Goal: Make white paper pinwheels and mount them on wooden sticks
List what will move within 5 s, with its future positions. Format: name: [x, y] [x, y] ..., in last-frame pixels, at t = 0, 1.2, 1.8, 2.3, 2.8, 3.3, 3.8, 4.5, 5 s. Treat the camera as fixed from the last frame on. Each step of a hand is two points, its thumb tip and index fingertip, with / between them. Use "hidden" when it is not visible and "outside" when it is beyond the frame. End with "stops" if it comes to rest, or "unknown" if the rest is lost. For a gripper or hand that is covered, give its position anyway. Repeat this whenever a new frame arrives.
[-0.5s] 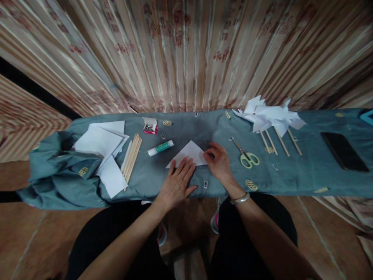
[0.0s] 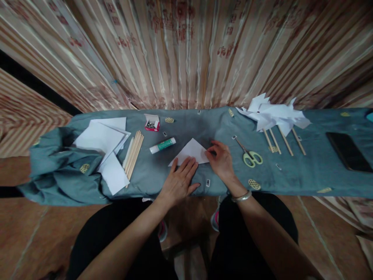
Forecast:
white square paper sheet: [192, 152] [194, 156] [195, 155] [192, 154] [212, 141] [200, 157] [198, 171] [191, 166] [191, 164]
left hand: [199, 184]/[198, 164] [181, 193]/[177, 171] [181, 193]/[177, 171] [182, 191]/[178, 171] [188, 185]/[182, 164] [196, 176]/[203, 170] [187, 183]/[193, 179] [182, 177]/[183, 180] [183, 173]/[183, 162]
right hand: [207, 151]/[206, 153] [224, 160]/[224, 148] [227, 143]/[216, 143] [207, 154]/[204, 150] [228, 145]/[226, 147] [203, 179]/[199, 177] [218, 176]/[206, 169] [206, 161]/[205, 164] [202, 157]/[203, 161]

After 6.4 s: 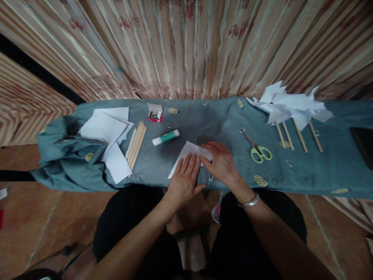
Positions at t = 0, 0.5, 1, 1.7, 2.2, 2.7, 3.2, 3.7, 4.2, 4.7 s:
white square paper sheet: [189, 155] [190, 155] [193, 158] [192, 158] [190, 159] [190, 158] [201, 149] [202, 137] [200, 129] [189, 120]
green-handled scissors: [255, 149] [255, 149] [255, 149] [255, 149] [255, 149] [255, 149] [255, 149] [254, 148] [250, 142] [225, 158]
left hand: [206, 186]/[200, 161] [204, 187]/[199, 162] [183, 194]/[181, 171] [171, 194]/[170, 175] [177, 181]/[174, 166] [168, 168]/[167, 157] [199, 164]/[193, 166] [189, 140]/[185, 136] [185, 130]/[183, 131] [173, 126]/[171, 130]
right hand: [202, 154]/[202, 149] [202, 160]/[207, 147] [220, 156]/[222, 145] [230, 151]/[223, 145] [209, 156]/[204, 152] [217, 154]/[215, 155] [231, 148]/[228, 149] [258, 154]/[256, 148] [253, 151]/[250, 145] [230, 165]/[222, 157]

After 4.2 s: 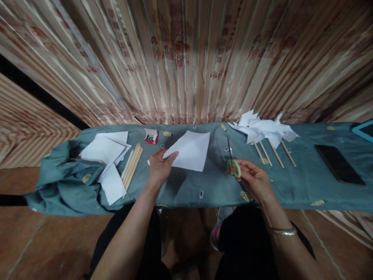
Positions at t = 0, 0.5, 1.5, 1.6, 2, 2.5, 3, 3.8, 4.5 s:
white square paper sheet: [190, 151] [180, 144] [182, 145] [182, 145] [182, 146] [182, 146] [185, 149] [188, 150] [192, 153]
green-handled scissors: [232, 161] [211, 175] [206, 181] stops
left hand: [177, 152]/[175, 153] [167, 149]/[165, 152] [171, 152]/[168, 155] [171, 152]/[168, 155] [171, 152]/[169, 153] [172, 153]/[169, 154] [175, 154]/[172, 152] [178, 157]/[176, 154] [183, 159]/[180, 156]
right hand: [234, 169]/[233, 164] [214, 182]/[209, 175] [209, 189]/[200, 182] [208, 189]/[201, 182] [208, 190]/[201, 183] [207, 189]/[201, 182] [208, 188]/[201, 181] [207, 188]/[201, 181] [207, 186]/[203, 178]

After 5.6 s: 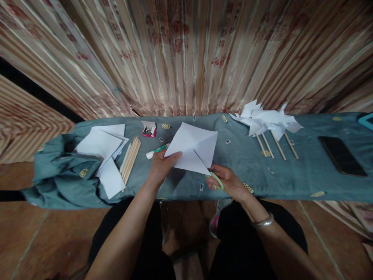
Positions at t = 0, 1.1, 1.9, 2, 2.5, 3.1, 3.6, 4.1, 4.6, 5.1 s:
white square paper sheet: [194, 146] [198, 169] [193, 145] [193, 143] [174, 130] [179, 132] [181, 133] [180, 132] [179, 132] [186, 134]
green-handled scissors: [210, 173] [225, 161] [219, 149] [216, 149] [200, 176] stops
left hand: [183, 153]/[181, 151] [189, 168]/[186, 167] [203, 156]/[197, 148] [200, 155]/[192, 146] [182, 141]/[176, 135] [186, 145]/[180, 139] [187, 146]/[181, 141] [186, 146]/[181, 143] [186, 145]/[181, 141] [188, 150]/[185, 149]
right hand: [206, 179]/[203, 171] [216, 166]/[218, 154] [206, 155]/[211, 149] [203, 157]/[208, 150] [198, 185]/[192, 181] [194, 183]/[189, 181] [193, 183]/[189, 181] [192, 185]/[190, 181] [191, 185]/[191, 180] [193, 182]/[192, 179]

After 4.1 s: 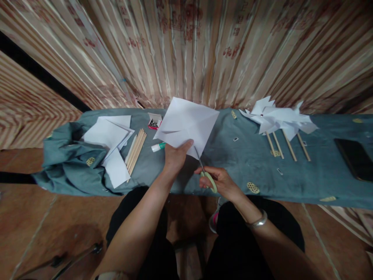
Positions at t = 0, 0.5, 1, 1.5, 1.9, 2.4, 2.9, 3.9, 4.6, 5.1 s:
white square paper sheet: [187, 125] [186, 126] [193, 128] [193, 130] [197, 130] [197, 133] [200, 134] [199, 135] [186, 130] [210, 156]
green-handled scissors: [204, 170] [204, 170] [206, 170] [206, 169] [207, 167] [208, 167] [209, 167] [209, 167] [227, 162] [239, 145]
left hand: [193, 140]/[188, 136] [193, 139]/[188, 135] [195, 144]/[192, 143] [195, 145]/[192, 145] [197, 148]/[194, 147] [199, 150]/[195, 148] [200, 151]/[197, 149] [201, 152]/[197, 151] [189, 146]/[185, 142] [197, 167]/[197, 164]
right hand: [198, 180]/[195, 175] [197, 180]/[196, 175] [199, 177]/[197, 174] [199, 177]/[197, 173] [199, 175]/[197, 171] [199, 175]/[198, 171] [199, 175]/[201, 174] [198, 173]/[202, 174] [219, 166]/[217, 164] [230, 151]/[229, 149]

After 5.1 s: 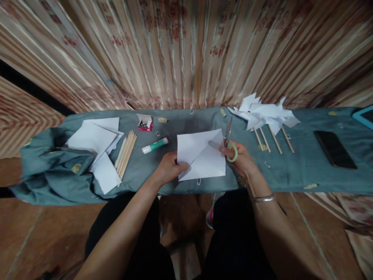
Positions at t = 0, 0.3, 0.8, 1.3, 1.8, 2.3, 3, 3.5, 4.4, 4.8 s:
white square paper sheet: [201, 155] [204, 145] [195, 138] [170, 124] [174, 125] [176, 126] [174, 126] [178, 129] [181, 132] [182, 131]
green-handled scissors: [227, 142] [231, 140] [224, 141] [203, 165] [197, 169] [197, 169] [197, 168] stops
left hand: [188, 167]/[189, 164] [185, 147]/[188, 145] [200, 152]/[193, 144] [177, 139]/[171, 133] [180, 141]/[175, 139] [182, 141]/[176, 136] [180, 141]/[175, 142] [183, 144]/[178, 139] [185, 146]/[181, 143] [186, 146]/[182, 142]
right hand: [219, 149]/[218, 147] [215, 146]/[219, 144] [209, 142]/[211, 142] [202, 170]/[195, 171] [194, 176]/[190, 177] [194, 175]/[190, 176] [191, 178]/[191, 175] [192, 176]/[190, 173] stops

